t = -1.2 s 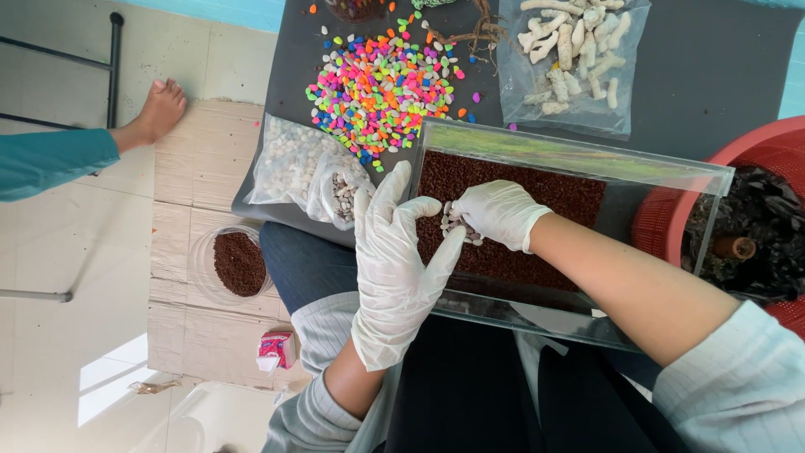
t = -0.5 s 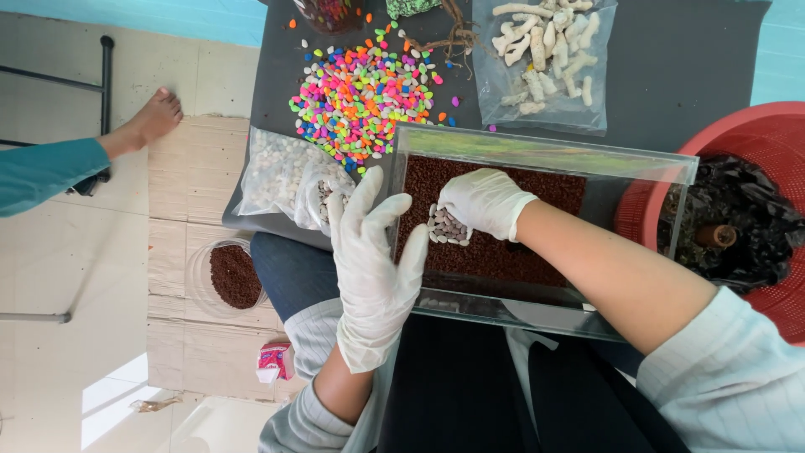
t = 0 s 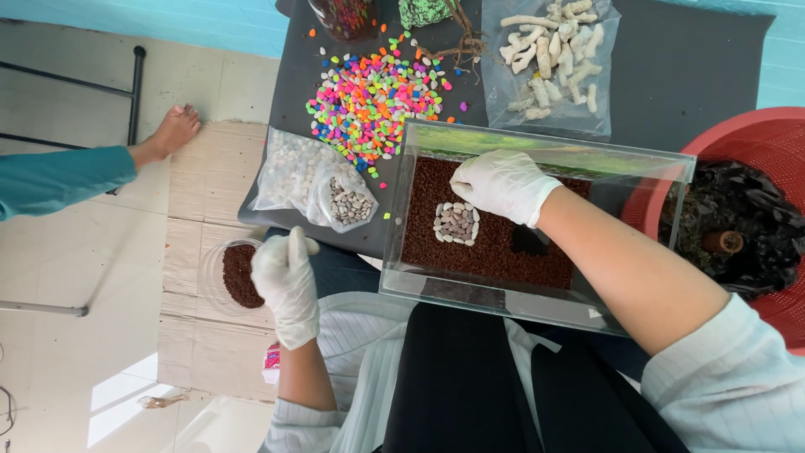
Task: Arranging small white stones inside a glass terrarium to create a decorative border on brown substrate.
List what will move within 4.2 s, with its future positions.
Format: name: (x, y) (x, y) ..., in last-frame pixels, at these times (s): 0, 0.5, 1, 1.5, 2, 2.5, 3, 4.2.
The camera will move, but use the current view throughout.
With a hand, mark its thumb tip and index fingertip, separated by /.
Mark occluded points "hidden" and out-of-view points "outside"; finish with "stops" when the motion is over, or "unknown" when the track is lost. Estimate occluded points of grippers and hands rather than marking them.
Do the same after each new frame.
left hand: (299, 226)/(314, 245) (342, 207)/(334, 187) (358, 197)/(350, 185) (350, 189)/(333, 160) (353, 222)/(338, 182) (374, 180)/(369, 159) (352, 197)/(347, 175) (340, 215)/(335, 211)

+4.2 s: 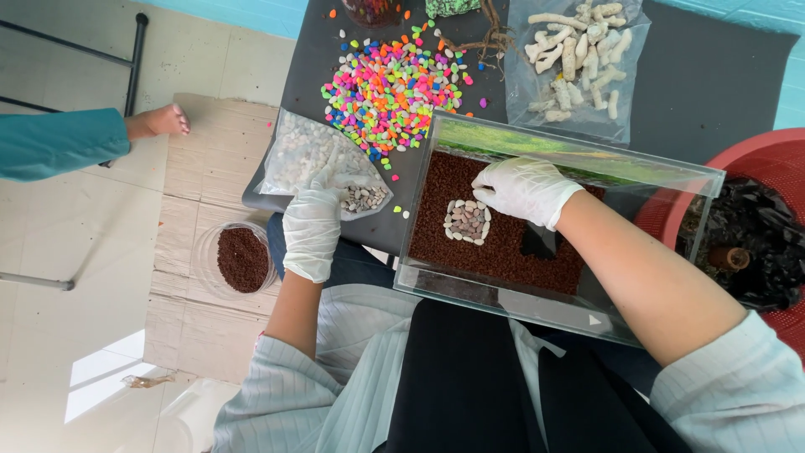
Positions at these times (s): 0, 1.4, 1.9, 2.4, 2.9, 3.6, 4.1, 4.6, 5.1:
left hand: (347, 205)/(342, 200) (347, 195)/(330, 169) (336, 201)/(329, 181) (358, 211)/(350, 194) (343, 222)/(339, 197) (348, 209)/(345, 199) (359, 211)/(350, 201) stops

